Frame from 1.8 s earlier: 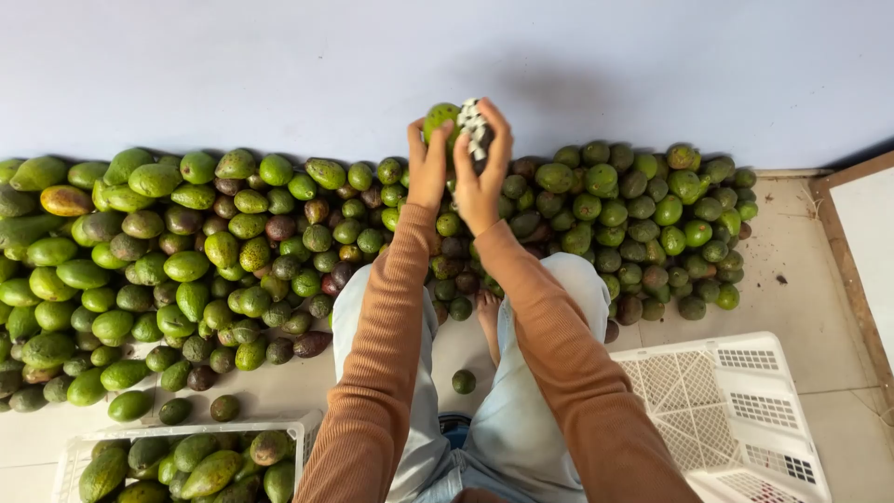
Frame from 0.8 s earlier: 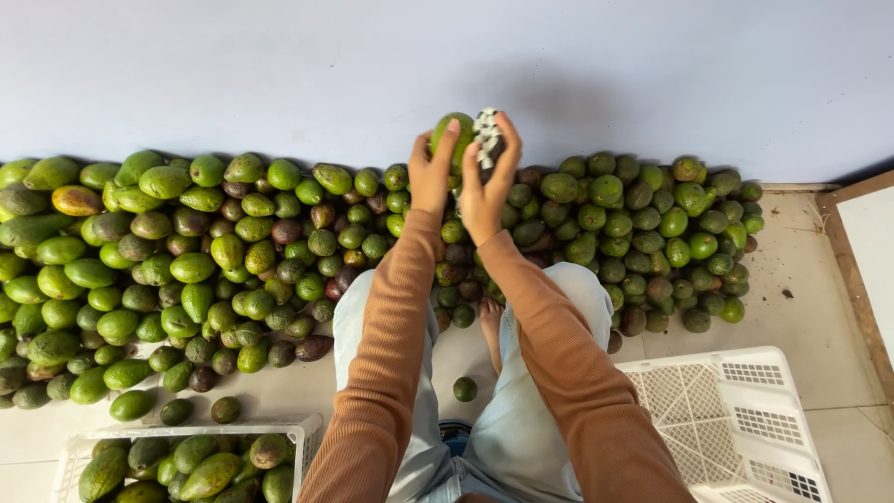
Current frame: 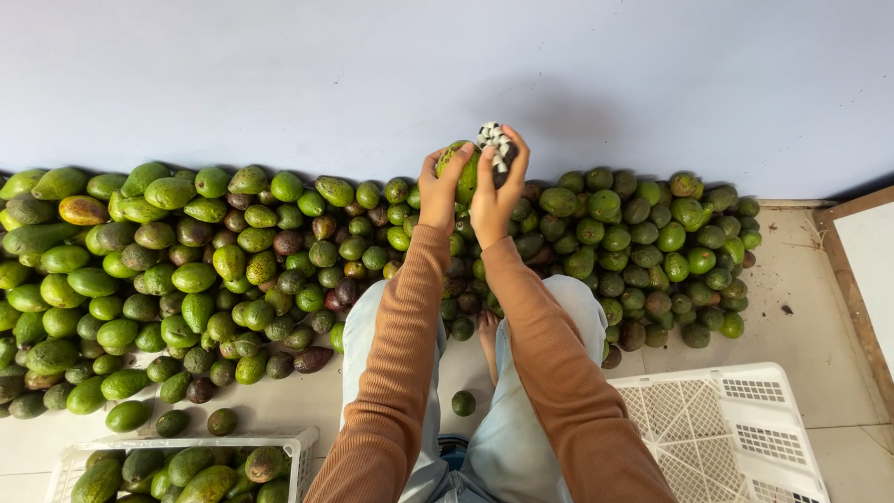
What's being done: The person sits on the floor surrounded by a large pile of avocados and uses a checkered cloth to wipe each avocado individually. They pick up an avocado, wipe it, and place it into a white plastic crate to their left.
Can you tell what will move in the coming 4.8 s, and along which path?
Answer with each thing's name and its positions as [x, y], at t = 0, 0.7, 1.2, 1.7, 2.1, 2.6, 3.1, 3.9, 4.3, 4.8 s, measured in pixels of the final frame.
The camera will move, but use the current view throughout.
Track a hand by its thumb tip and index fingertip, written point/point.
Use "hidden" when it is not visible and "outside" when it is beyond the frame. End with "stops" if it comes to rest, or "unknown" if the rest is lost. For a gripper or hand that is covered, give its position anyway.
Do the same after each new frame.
black-and-white checkered cloth: [494, 147] [451, 176] [458, 176] [478, 161] [470, 165] [474, 162] [475, 164] [464, 164] [472, 166] [472, 170]
speckled green avocado: [458, 168] [441, 153] [428, 167] [447, 159] [450, 158] [459, 157] [453, 159] [434, 154] [441, 171] [355, 259]
left hand: [470, 146]/[453, 149] [427, 142]/[428, 138] [433, 143]/[430, 154] [455, 143]/[442, 134] [435, 138]/[441, 142] [453, 149]/[454, 156] [450, 148]/[444, 146] [453, 140]/[437, 135] [453, 140]/[443, 145] [322, 245]/[329, 231]
right hand: [491, 149]/[505, 127] [437, 186]/[457, 157] [451, 182]/[465, 155] [472, 163]/[488, 140] [463, 168]/[478, 143] [467, 165]/[483, 142] [470, 167]/[485, 142] [453, 167]/[469, 142] [463, 171]/[480, 150] [495, 139]/[483, 139]

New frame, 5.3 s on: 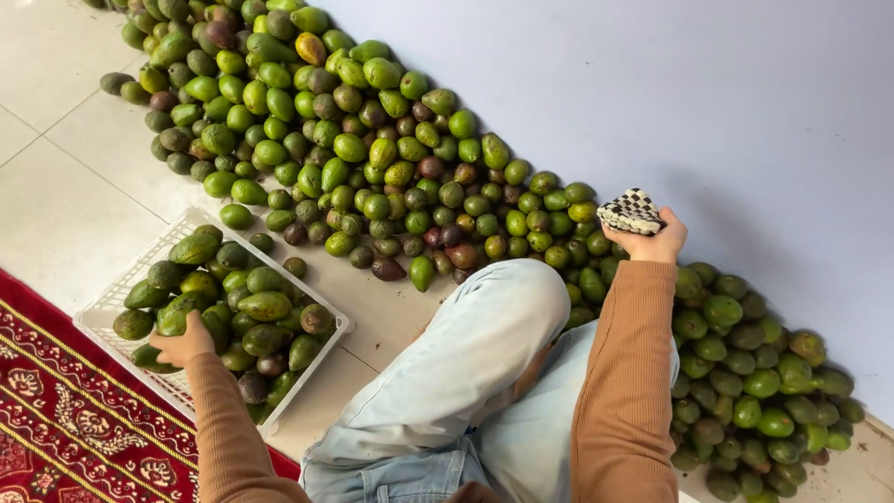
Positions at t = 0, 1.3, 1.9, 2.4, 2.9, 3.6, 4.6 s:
black-and-white checkered cloth: [630, 214] [692, 233] [718, 236] [702, 223] [689, 204] [640, 194] [650, 192]
speckled green avocado: [179, 314] [202, 292] stops
bright green avocado: [383, 152] [383, 152] [385, 152] [579, 162] [656, 177] [642, 162] [651, 155]
left hand: [191, 316]/[158, 330] [401, 182]/[380, 160] [392, 151]/[365, 152] [590, 145]/[575, 151] [668, 169]/[634, 152] [648, 154]/[630, 157] [660, 159]/[638, 154]
right hand: [660, 212]/[643, 202] [712, 221]/[705, 218] [746, 224]/[724, 206] [722, 215]/[719, 212] [674, 202]/[691, 207] [627, 191]/[671, 177] [635, 189]/[662, 169]

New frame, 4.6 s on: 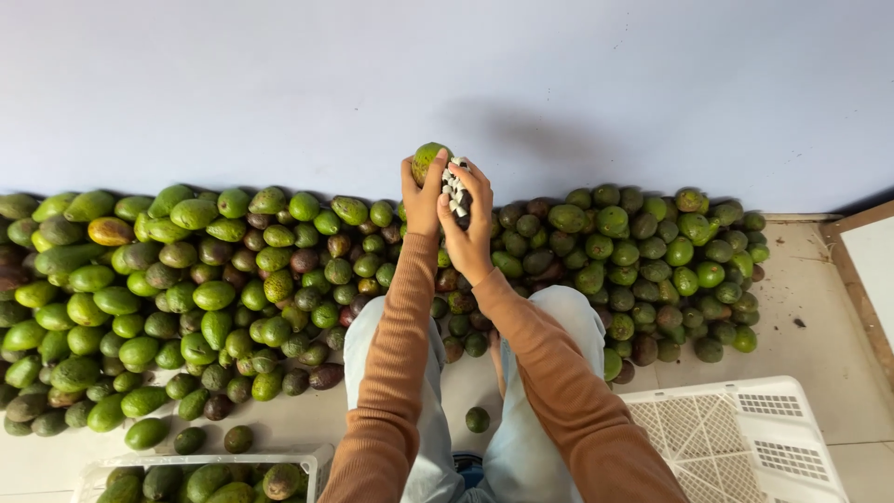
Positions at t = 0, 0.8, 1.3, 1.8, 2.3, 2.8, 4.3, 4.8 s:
black-and-white checkered cloth: [455, 189] [458, 193] [467, 189] [469, 187] [490, 178] [494, 179] [471, 183] [465, 185]
bright green avocado: [430, 163] [434, 173] [439, 169] [438, 181] [458, 186] [459, 188] [437, 173] [441, 168]
left hand: [450, 153]/[436, 153] [453, 160]/[445, 161] [453, 157]/[438, 147] [449, 169]/[437, 166] [453, 168]/[461, 179] [472, 180]/[459, 174] [455, 165]/[443, 163] [444, 161]/[441, 158]
right hand: [443, 193]/[451, 166] [446, 193]/[456, 167] [455, 192]/[468, 167] [463, 193]/[475, 171] [484, 179]/[498, 157] [487, 180]/[498, 161] [458, 188]/[471, 165] [451, 190]/[474, 163]

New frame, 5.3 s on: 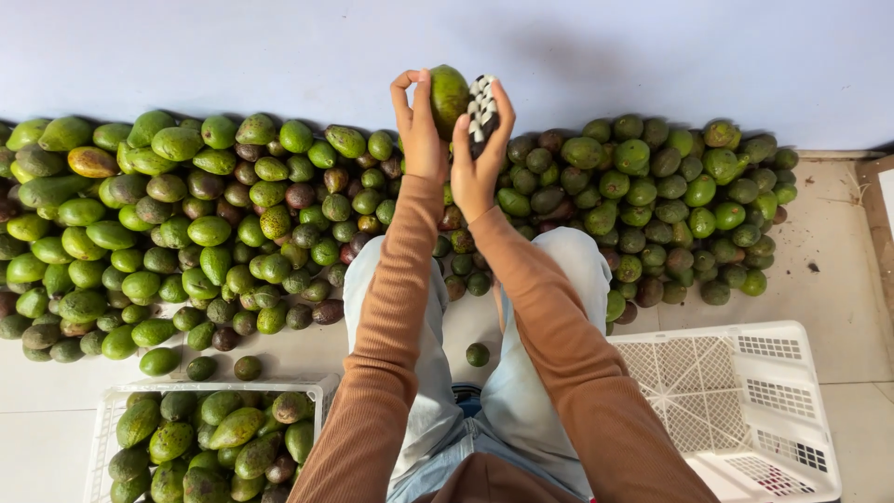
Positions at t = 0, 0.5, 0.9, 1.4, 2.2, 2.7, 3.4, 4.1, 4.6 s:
black-and-white checkered cloth: [482, 110] [441, 126] [475, 111] [469, 111] [490, 99] [486, 111] [515, 95] [490, 112] [458, 125]
bright green avocado: [447, 98] [435, 97] [444, 99] [441, 99] [455, 91] [450, 99] [472, 115] [449, 99] [435, 100]
left hand: [424, 78]/[425, 83] [424, 90]/[413, 77] [454, 72]/[452, 83] [454, 77]/[446, 97] [460, 77]/[455, 76] [468, 91]/[441, 83] [480, 86]/[471, 78] [467, 77]/[452, 77] [420, 82]/[430, 96]
right hand: [465, 119]/[493, 86] [430, 139]/[440, 103] [463, 116]/[486, 80] [460, 114]/[478, 80] [475, 106]/[502, 71] [473, 116]/[499, 82] [508, 102]/[527, 72] [479, 120]/[502, 88] [446, 135]/[465, 101]

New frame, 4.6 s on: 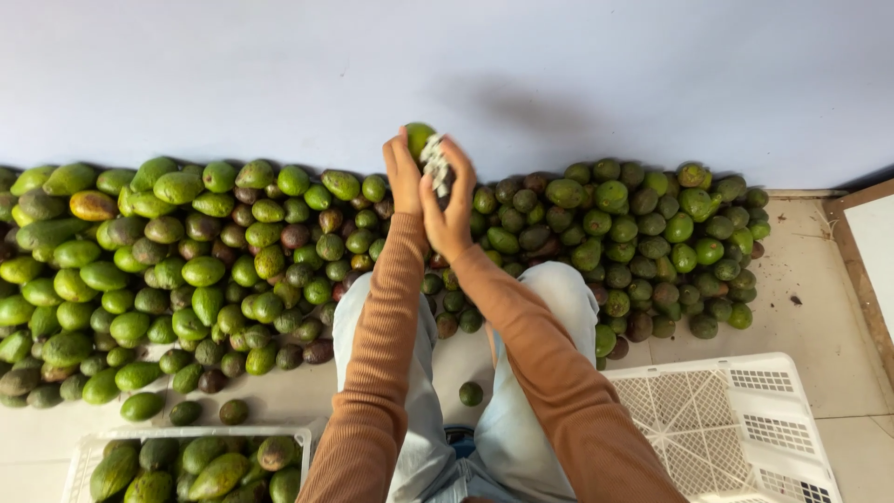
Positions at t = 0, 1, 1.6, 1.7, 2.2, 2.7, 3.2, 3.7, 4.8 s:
black-and-white checkered cloth: [436, 165] [468, 150] [480, 147] [499, 155] [502, 168] [507, 174] [510, 172] [519, 149] [476, 116]
bright green avocado: [416, 144] [437, 148] [437, 194] [411, 235] [171, 497] [158, 481] [158, 481] [158, 481] hidden
pear-shaped green avocado: hidden hidden [334, 341] [334, 341] [334, 341] [334, 341] [348, 321] [363, 313] [446, 118]
left hand: [402, 127]/[412, 140] [425, 127]/[424, 124] [447, 185]/[441, 176] [412, 225]/[403, 206] outside [247, 390]/[235, 391] [368, 314]/[338, 321] [352, 311]/[366, 312] [440, 89]/[435, 85]
right hand: [425, 174]/[442, 144] [458, 150]/[474, 134] [498, 134]/[498, 126] [530, 133]/[500, 130] [526, 161]/[505, 152] [517, 160]/[512, 151] [522, 158]/[515, 154] [538, 130]/[519, 135] [466, 116]/[485, 82]

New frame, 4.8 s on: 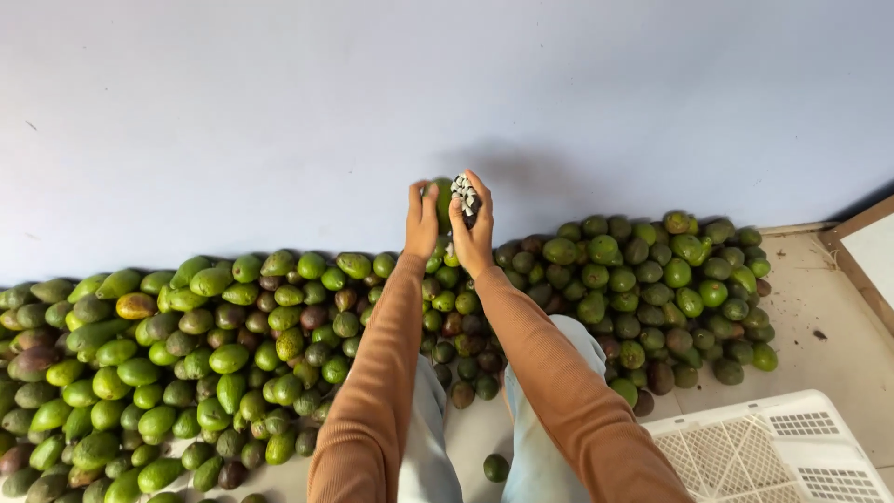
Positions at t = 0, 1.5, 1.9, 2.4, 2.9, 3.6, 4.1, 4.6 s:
black-and-white checkered cloth: [465, 197] [445, 221] [444, 218] [446, 217] [444, 218] [468, 202] [473, 210] [479, 210]
pear-shaped green avocado: [440, 201] [427, 210] [422, 212] [429, 209] [426, 204] [441, 218] [439, 221] [448, 220]
left hand: [433, 179]/[430, 176] [415, 195]/[421, 201] [437, 194]/[436, 198] [427, 183]/[420, 199] [432, 189]/[432, 199] [437, 198]/[433, 200] [445, 203]/[435, 206] [462, 210]/[434, 207]
right hand: [457, 197]/[469, 170] [435, 225]/[448, 198] [432, 222]/[448, 196] [436, 222]/[452, 196] [449, 208]/[465, 186] [461, 201]/[474, 179] [467, 208]/[476, 190] [470, 210]/[483, 189]

